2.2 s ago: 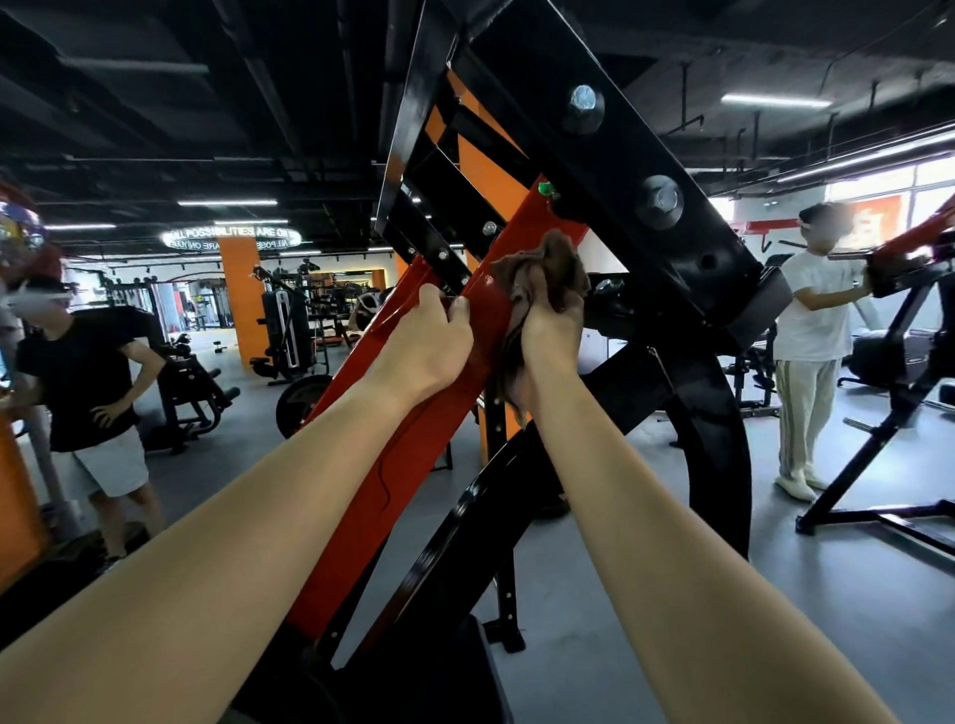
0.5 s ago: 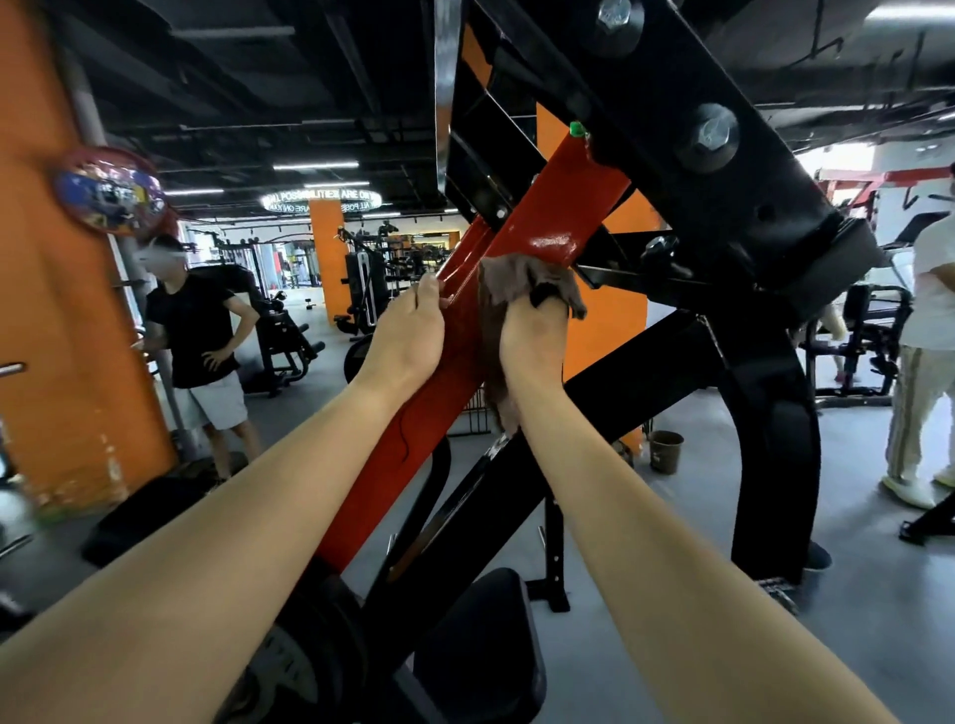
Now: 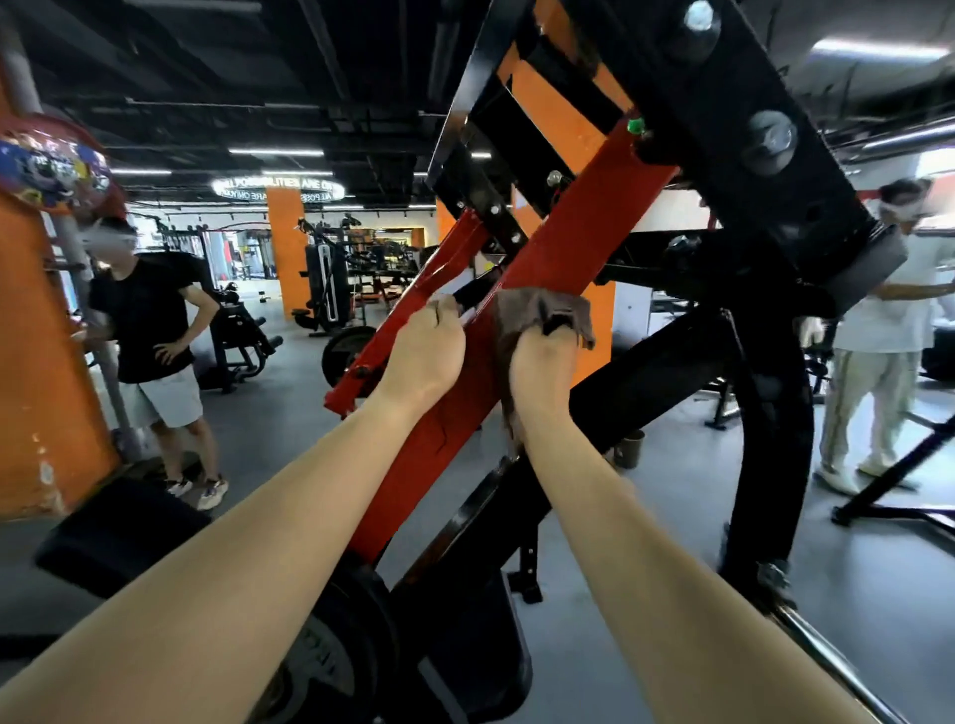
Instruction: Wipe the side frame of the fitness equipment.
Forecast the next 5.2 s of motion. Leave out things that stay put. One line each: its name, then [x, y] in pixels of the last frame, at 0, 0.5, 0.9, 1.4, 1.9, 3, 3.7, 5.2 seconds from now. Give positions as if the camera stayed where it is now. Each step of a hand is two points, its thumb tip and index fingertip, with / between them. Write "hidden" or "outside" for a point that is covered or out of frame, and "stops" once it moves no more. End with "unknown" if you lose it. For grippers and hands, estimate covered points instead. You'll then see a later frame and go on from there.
gray-brown cleaning cloth: [537, 318] [498, 359] [473, 329] [461, 309] [446, 346] [497, 383] [443, 394] [444, 425]
left hand: [441, 301]/[459, 324] [418, 342]/[440, 356] [404, 318]/[433, 330] [403, 323]/[417, 350] [396, 333]/[415, 358] [441, 347]/[400, 385] [440, 356]/[425, 396] [389, 389]/[416, 393]
right hand: [525, 342]/[516, 345] [475, 378]/[485, 371] [461, 356]/[470, 348] [449, 319]/[473, 327] [441, 333]/[463, 318] [526, 386]/[532, 362] [452, 430]/[450, 378] [477, 445]/[464, 415]

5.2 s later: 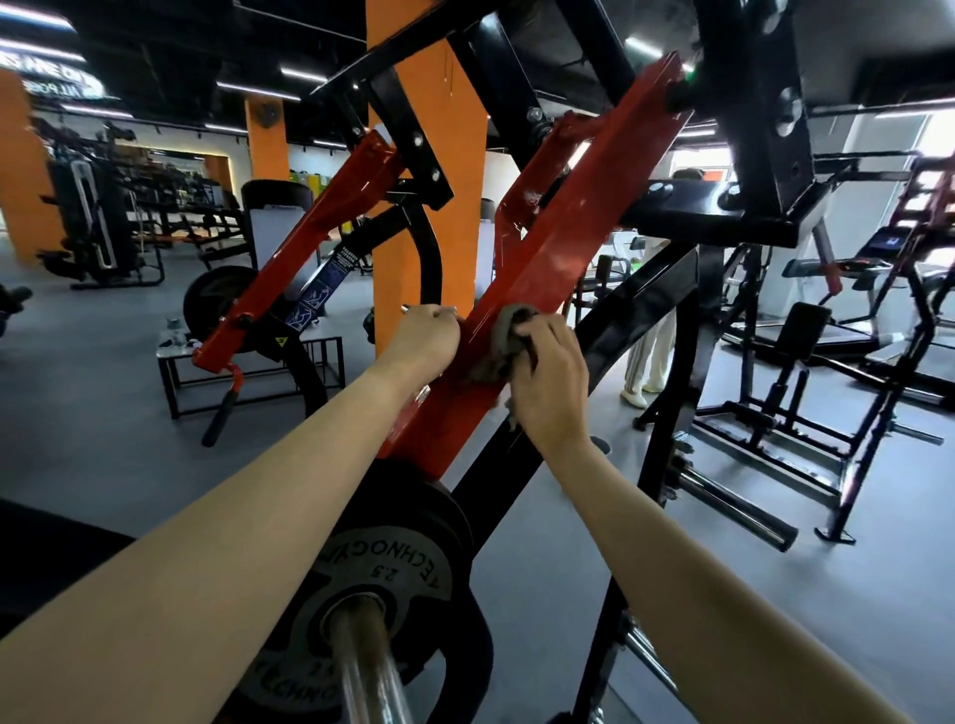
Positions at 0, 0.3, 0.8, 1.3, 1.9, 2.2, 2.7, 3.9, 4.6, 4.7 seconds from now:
gray-brown cleaning cloth: [504, 343] [516, 363] [518, 347] [575, 301] [594, 263] [577, 289] [575, 303] [539, 219] [494, 212] [496, 210]
left hand: [447, 311]/[465, 315] [458, 311]/[468, 330] [492, 297]/[472, 330] [544, 240]/[517, 241] [563, 208]/[545, 230] [562, 209]/[543, 234] [564, 209]/[536, 238] [445, 196]/[457, 220] [445, 197]/[461, 214] [452, 192]/[463, 209]
right hand: [541, 358]/[527, 332] [532, 378]/[522, 366] [533, 356]/[547, 326] [565, 297]/[556, 270] [590, 241]/[570, 224] [574, 262]/[562, 253] [574, 291]/[569, 270] [486, 254]/[483, 248] [484, 239]/[491, 234] [479, 235]/[484, 233]

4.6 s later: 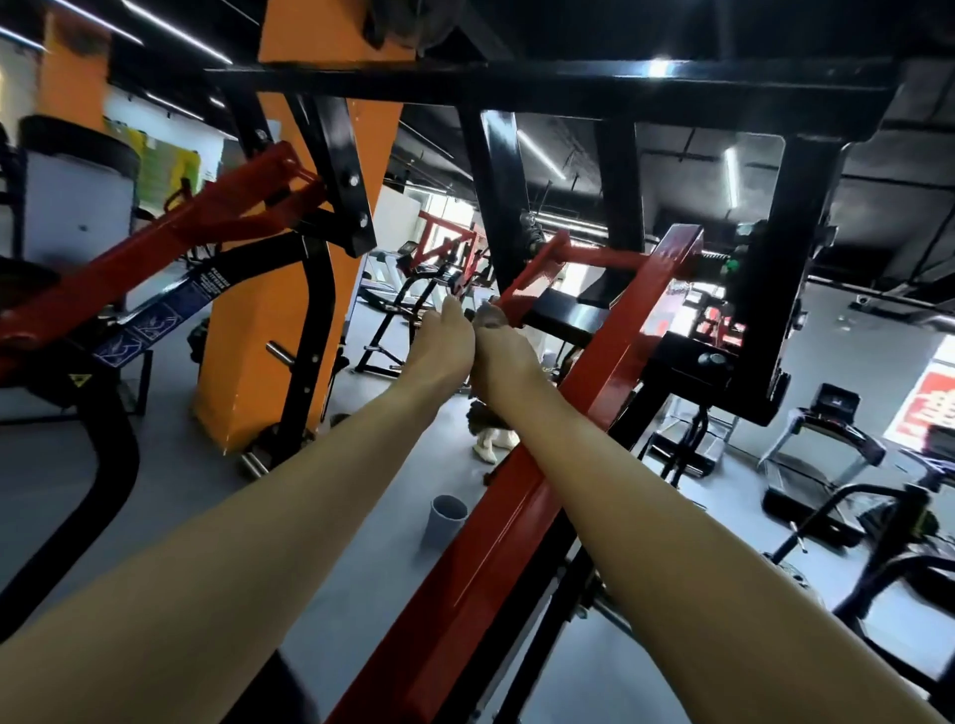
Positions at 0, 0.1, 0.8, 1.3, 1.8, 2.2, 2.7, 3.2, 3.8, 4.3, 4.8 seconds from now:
gray-brown cleaning cloth: [489, 321] [493, 320] [540, 262] [529, 280] [502, 311] [503, 347] [514, 383] [586, 358] [581, 406] [558, 485] [550, 483]
left hand: [445, 297]/[444, 310] [454, 293]/[447, 305] [445, 273]/[452, 300] [434, 287]/[439, 312] [428, 304]/[450, 348] [449, 308]/[461, 339] [471, 325]/[500, 353] [502, 379]/[495, 366] [548, 428]/[539, 430] [511, 472]/[519, 471] [497, 493]/[495, 464]
right hand: [475, 351]/[477, 342] [470, 345]/[470, 339] [508, 284]/[519, 273] [500, 315]/[502, 312] [492, 354]/[488, 349] [499, 389]/[492, 367] [533, 395]/[521, 406] [616, 395]/[587, 370] [601, 473]/[585, 424] [568, 522]/[561, 486] [559, 514]/[570, 468]

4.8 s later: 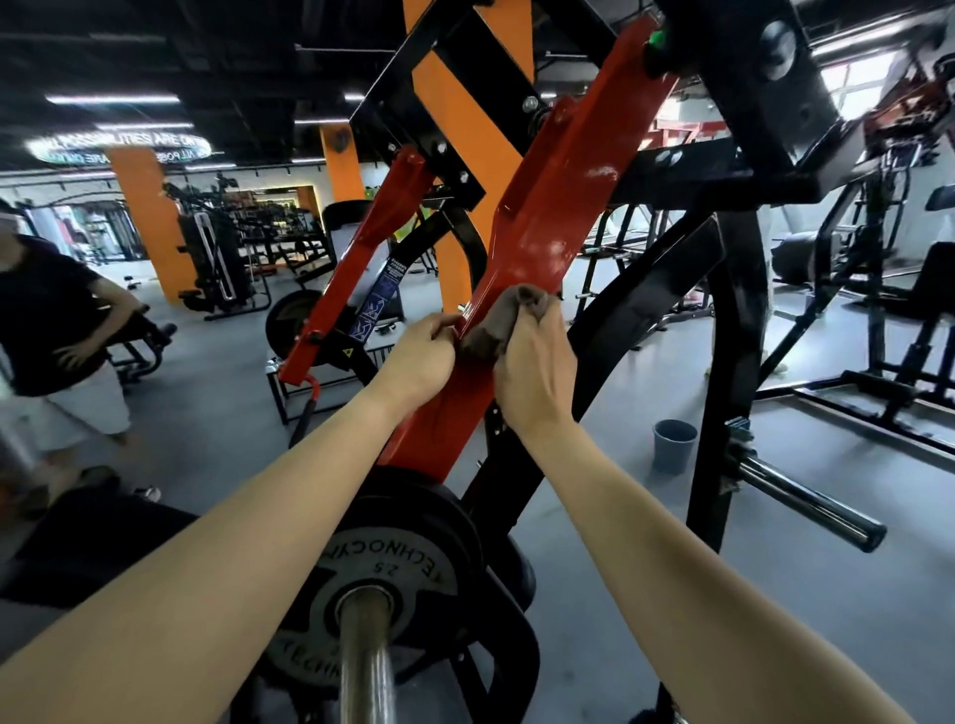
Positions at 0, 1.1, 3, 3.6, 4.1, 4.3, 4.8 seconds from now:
gray-brown cleaning cloth: [504, 318] [511, 341] [443, 374] [488, 413] [444, 412] [485, 393] [456, 397]
left hand: [444, 327]/[461, 313] [447, 338]/[454, 322] [405, 401]/[416, 397] [408, 396]/[422, 396] stops
right hand: [518, 341]/[525, 304] [498, 341]/[504, 335] [477, 391]/[454, 349] [494, 435]/[492, 413] [472, 445]/[459, 408] [507, 417]/[492, 398] [450, 411]/[451, 409]

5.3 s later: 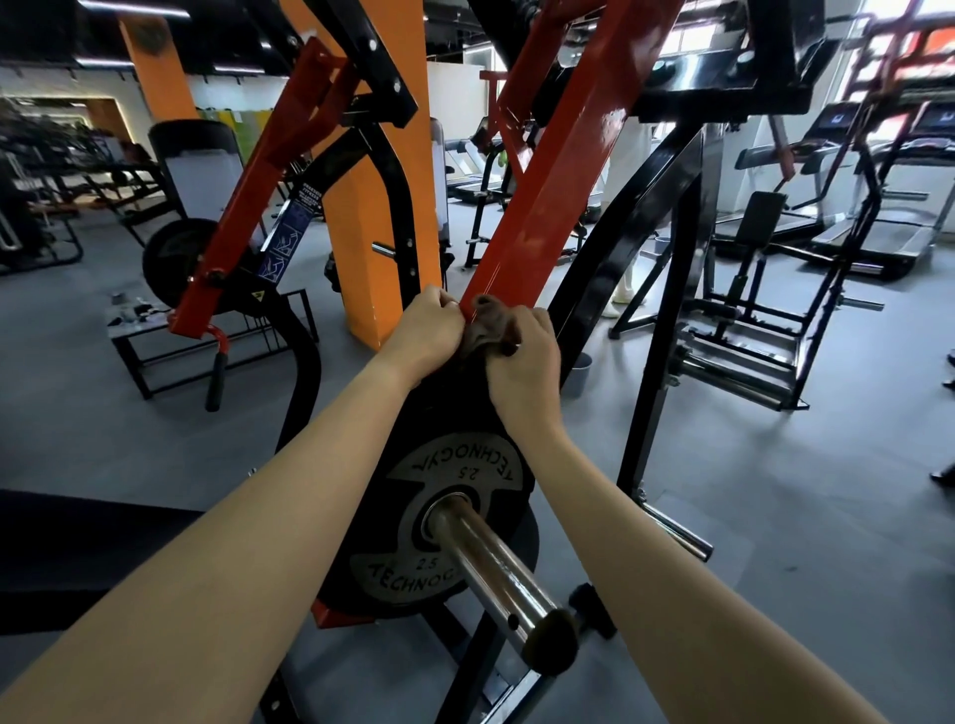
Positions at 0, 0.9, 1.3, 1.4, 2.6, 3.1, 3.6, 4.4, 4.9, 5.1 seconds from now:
gray-brown cleaning cloth: [488, 325] [492, 356] [515, 335] [524, 300] [503, 241] [503, 268] [503, 295] [480, 244] [517, 223] [506, 229]
right hand: [498, 345]/[492, 335] [493, 365]/[491, 358] [528, 340]/[524, 325] [534, 313]/[524, 304] [504, 276]/[490, 267] unknown

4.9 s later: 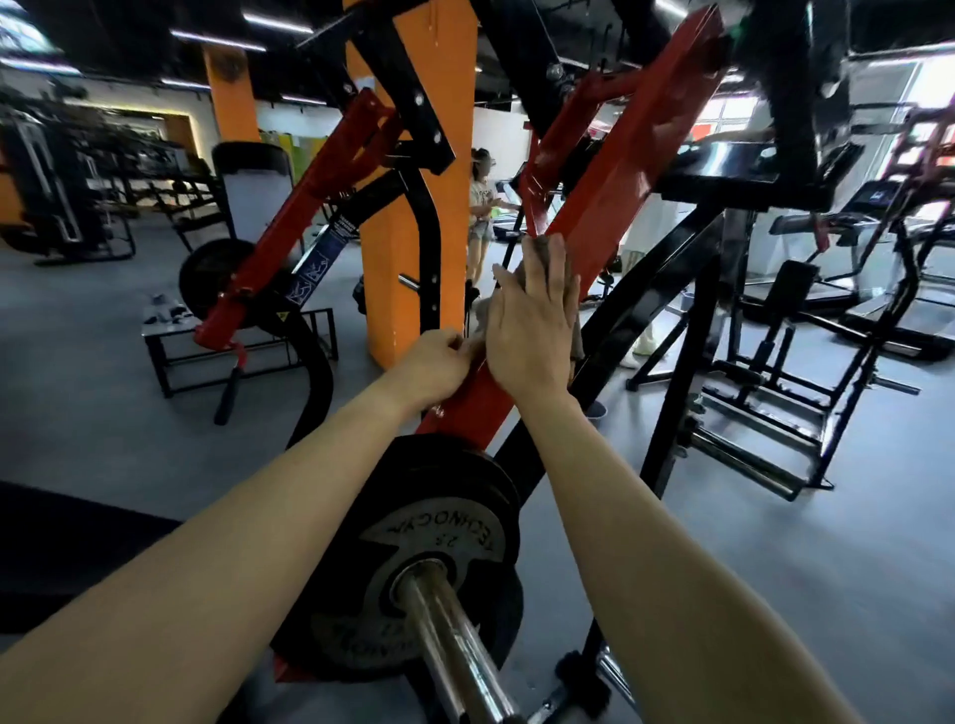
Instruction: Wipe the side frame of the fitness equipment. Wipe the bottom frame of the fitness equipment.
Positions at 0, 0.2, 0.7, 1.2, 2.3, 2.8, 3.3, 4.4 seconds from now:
gray-brown cleaning cloth: [525, 291] [513, 297] [506, 322] [480, 389] [207, 667] [215, 702] [245, 631] [307, 704]
left hand: [483, 329]/[466, 365] [474, 338]/[464, 380] [464, 360]/[466, 392] [405, 400]/[409, 419] [228, 603]/[234, 613] [211, 701]/[229, 687] [251, 605]/[254, 601] [301, 699]/[307, 693]
right hand: [503, 295]/[507, 269] [498, 315]/[518, 272] [499, 333]/[549, 310] [427, 388]/[429, 383] [230, 613]/[238, 594] [241, 688]/[242, 650] [234, 672]/[236, 666] [327, 702]/[327, 693]

